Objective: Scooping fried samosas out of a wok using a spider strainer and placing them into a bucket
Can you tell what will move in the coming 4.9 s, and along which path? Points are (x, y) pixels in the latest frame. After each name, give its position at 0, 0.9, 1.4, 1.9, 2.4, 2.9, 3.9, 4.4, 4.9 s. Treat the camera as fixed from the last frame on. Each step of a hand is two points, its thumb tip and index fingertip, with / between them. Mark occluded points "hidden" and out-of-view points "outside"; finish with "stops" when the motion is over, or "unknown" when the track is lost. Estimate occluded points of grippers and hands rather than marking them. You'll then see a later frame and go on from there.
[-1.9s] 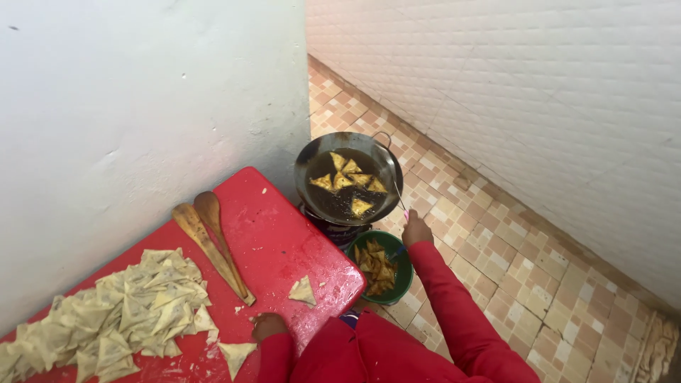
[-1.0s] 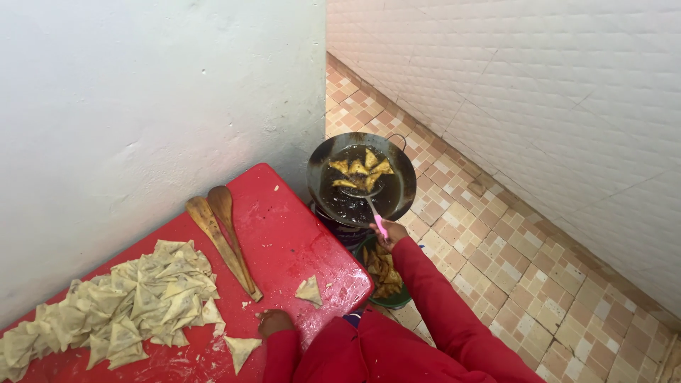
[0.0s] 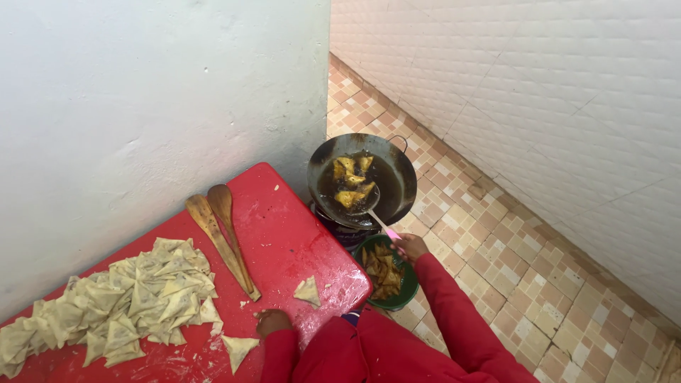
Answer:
spider strainer with pink handle: (369, 211) (378, 200) (383, 183) (388, 168) (389, 169) (382, 193) (387, 185) (395, 166) (393, 167)
large batch of fried samosas: (353, 185) (368, 176) (372, 152) (378, 127) (379, 129) (372, 162) (378, 150) (385, 124) (381, 125)
right hand: (393, 238)/(394, 236) (391, 246)/(392, 236) (394, 242)/(392, 237) (396, 236)/(396, 227) (394, 237)/(393, 231) (393, 260)/(389, 250) (396, 251)/(394, 243) (401, 238)/(402, 232) (405, 241)/(403, 231)

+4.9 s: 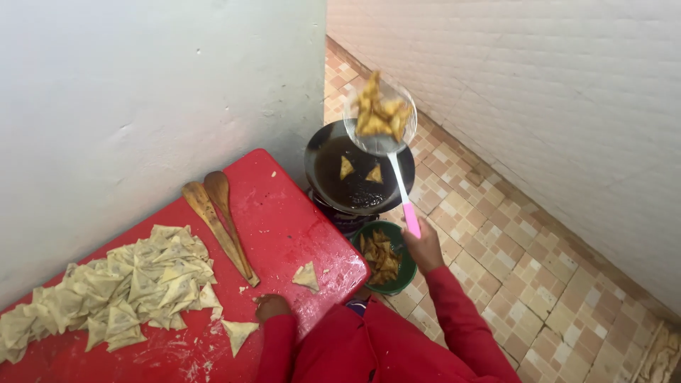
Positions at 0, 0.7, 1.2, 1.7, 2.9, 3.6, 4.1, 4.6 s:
spider strainer with pink handle: (392, 155) (425, 187) (437, 263) (406, 259) (381, 192) (372, 170) (379, 176) (372, 188)
large batch of fried samosas: (380, 113) (413, 145) (427, 241) (384, 253) hidden hidden hidden hidden
pair of fried samosas: (360, 171) (360, 171) (360, 171) (360, 171) (360, 171) (356, 140) (357, 144) (349, 169)
right hand: (403, 229)/(401, 220) (438, 258)/(437, 249) (451, 305)/(455, 298) (414, 301)/(415, 293) (393, 228)/(394, 223) (386, 224)/(387, 215) (386, 234)/(387, 226) (381, 240)/(379, 234)

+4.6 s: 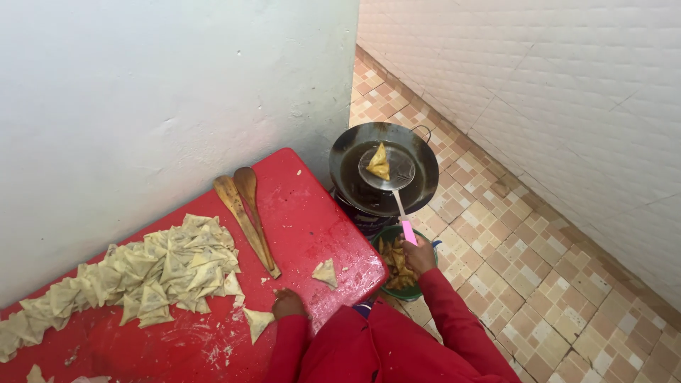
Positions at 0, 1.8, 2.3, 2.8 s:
spider strainer with pink handle: (395, 190) (410, 188) (409, 185) (504, 230)
pair of fried samosas: (379, 163) (394, 158) (400, 153) (500, 186)
right hand: (402, 242)/(399, 236) (414, 236)/(414, 231) (412, 236)/(413, 231) (481, 291)/(485, 286)

